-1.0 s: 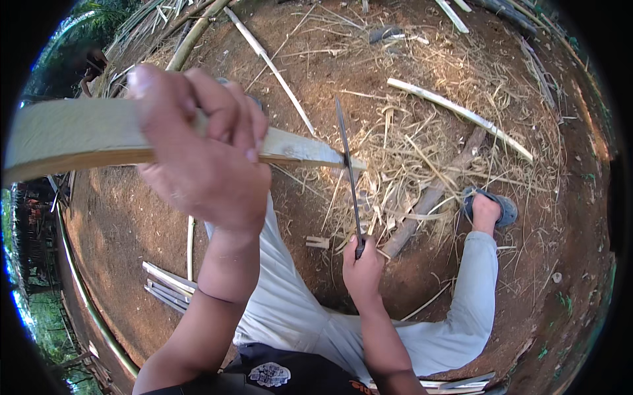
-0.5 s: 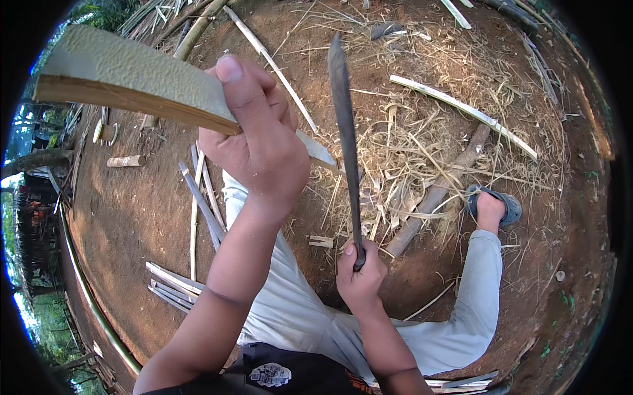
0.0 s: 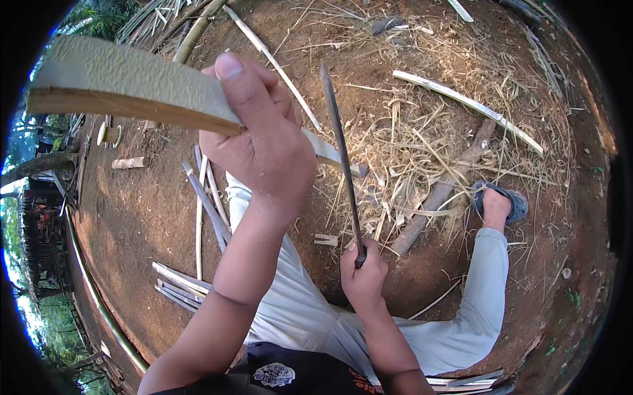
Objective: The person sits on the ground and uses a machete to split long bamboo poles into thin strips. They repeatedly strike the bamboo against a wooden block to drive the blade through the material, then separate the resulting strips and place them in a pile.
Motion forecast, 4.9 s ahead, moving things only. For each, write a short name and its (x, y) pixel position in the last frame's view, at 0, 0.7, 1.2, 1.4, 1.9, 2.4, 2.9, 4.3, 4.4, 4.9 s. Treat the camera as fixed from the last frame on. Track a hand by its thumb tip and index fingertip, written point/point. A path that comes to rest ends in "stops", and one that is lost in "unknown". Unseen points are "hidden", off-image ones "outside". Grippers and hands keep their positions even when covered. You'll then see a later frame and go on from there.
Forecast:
flat green bamboo strip: (193, 99) (205, 80) (185, 93) (214, 65) (316, 7) (237, 50) (169, 111) (202, 103) (202, 104) (223, 89)
dark steel machete: (343, 158) (368, 191) (357, 180) (367, 160) (376, 197) (372, 194) (367, 190) (354, 157) (359, 153) (369, 160)
left hand: (226, 62)/(266, 91) (222, 44)/(256, 75) (210, 54)/(243, 85) (243, 36)/(276, 69) (335, 37)/(306, 22) unknown
right hand: (352, 243)/(358, 244) (364, 227)/(370, 234) (359, 229)/(364, 237) (365, 233)/(369, 238) (371, 221)/(378, 223) (379, 218)/(388, 214) (372, 232)/(379, 225) (356, 225)/(357, 223) (357, 222)/(358, 220) (362, 221)/(362, 225)

